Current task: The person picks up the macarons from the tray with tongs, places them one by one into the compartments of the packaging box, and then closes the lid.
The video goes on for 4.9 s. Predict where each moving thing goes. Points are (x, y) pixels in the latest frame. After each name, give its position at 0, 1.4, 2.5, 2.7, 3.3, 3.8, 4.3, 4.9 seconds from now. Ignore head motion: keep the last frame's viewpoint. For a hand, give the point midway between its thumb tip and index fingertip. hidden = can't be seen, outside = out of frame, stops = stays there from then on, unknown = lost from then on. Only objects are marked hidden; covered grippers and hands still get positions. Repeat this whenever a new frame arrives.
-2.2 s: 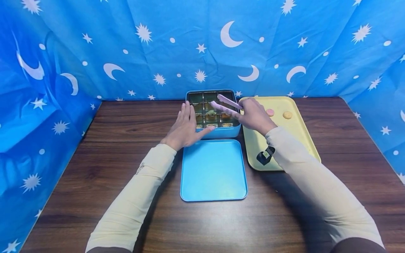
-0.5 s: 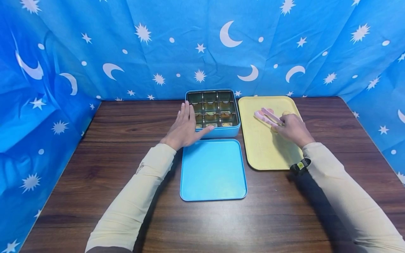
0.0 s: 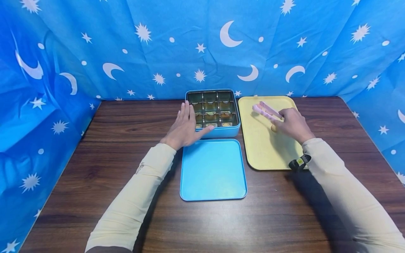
pink-tipped tongs: (270, 114) (215, 107) (236, 99) (250, 98) (275, 108) (280, 115) (281, 117) (272, 104)
pink macaron: (258, 108) (202, 103) (198, 117) stops
pink macaron: (269, 112) (269, 112) (269, 112) (269, 112) (269, 112) (269, 112) (270, 111) (261, 98)
right hand: (263, 122) (211, 113) (233, 108) (245, 108) (267, 117) (273, 123) (274, 124) (265, 113)

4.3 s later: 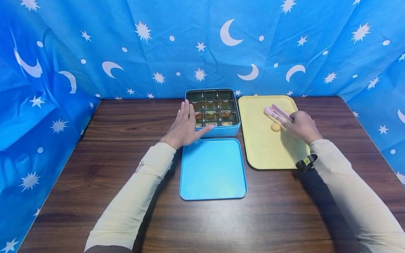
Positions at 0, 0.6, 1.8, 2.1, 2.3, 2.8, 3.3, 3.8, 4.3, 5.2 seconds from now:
pink-tipped tongs: (281, 116) (272, 103) (238, 99) (243, 97) (253, 99) (280, 115) (290, 130) (289, 132) (287, 123) (243, 101)
pink macaron: (270, 110) (261, 98) (225, 104) stops
yellow macaron: (275, 127) (275, 127) (275, 127) (275, 127) (275, 127) (275, 127) (275, 127) (275, 127) (274, 115) (233, 96)
right hand: (274, 123) (265, 112) (233, 106) (239, 106) (247, 108) (273, 123) (284, 135) (282, 139) (280, 130) (239, 109)

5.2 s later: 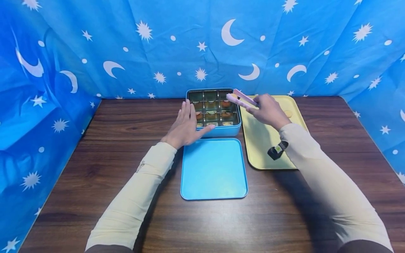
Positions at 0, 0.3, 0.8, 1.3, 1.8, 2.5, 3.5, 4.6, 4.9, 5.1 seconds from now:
pink-tipped tongs: (244, 100) (229, 97) (222, 98) (231, 95) (266, 98) (299, 115) (296, 117) (232, 97) (218, 97) (212, 98)
yellow macaron: (234, 96) (219, 92) (213, 94) (211, 104) stops
yellow macaron: (288, 114) (288, 114) (288, 114) (288, 114) (288, 114) (288, 114) (285, 111) (222, 92) (208, 93) (203, 93)
right hand: (239, 109) (225, 105) (218, 107) (227, 104) (259, 108) (290, 124) (288, 125) (228, 106) (214, 106) (208, 106)

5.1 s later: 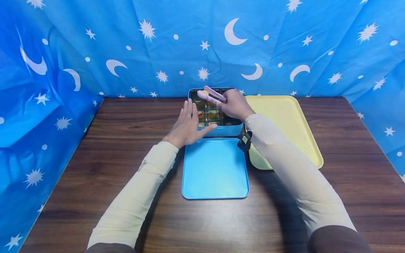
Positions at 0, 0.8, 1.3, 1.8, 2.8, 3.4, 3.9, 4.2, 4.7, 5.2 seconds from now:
pink-tipped tongs: (215, 97) (218, 97) (256, 99) (302, 110) (325, 126) (325, 127) (327, 130) (326, 134) stops
yellow macaron: (206, 92) (200, 104) stops
right hand: (210, 105) (213, 106) (249, 106) (291, 117) (313, 134) (313, 134) (315, 131) (303, 133) (270, 143) (240, 158)

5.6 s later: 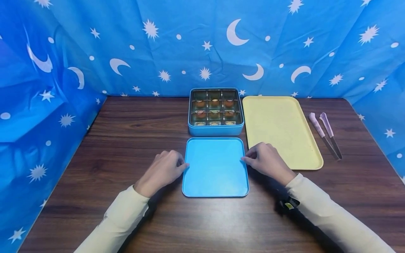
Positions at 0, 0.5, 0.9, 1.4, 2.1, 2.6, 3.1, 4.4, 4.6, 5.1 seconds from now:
blue square lid: (216, 167) (216, 167) (217, 163) (219, 135) (220, 102) (221, 91) (219, 89) (219, 96) stops
left hand: (178, 164) (177, 165) (176, 160) (176, 135) (182, 109) (181, 100) (180, 96) (183, 100) (185, 101) (187, 106)
right hand: (234, 158) (235, 158) (238, 154) (244, 131) (242, 105) (243, 94) (240, 90) (237, 96) (237, 97) (235, 101)

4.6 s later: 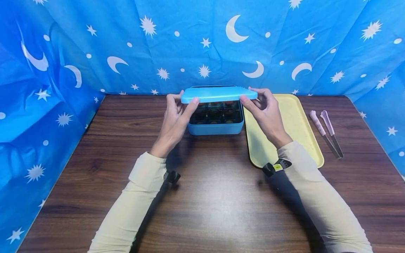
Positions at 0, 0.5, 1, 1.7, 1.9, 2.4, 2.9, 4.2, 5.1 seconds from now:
blue square lid: (219, 94) (219, 97) (217, 99) (216, 101) (217, 103) stops
left hand: (183, 99) (186, 105) (185, 107) (186, 111) stops
right hand: (236, 95) (234, 99) (231, 103) (228, 109) (228, 110) (227, 112) (228, 111) (226, 112) (216, 96)

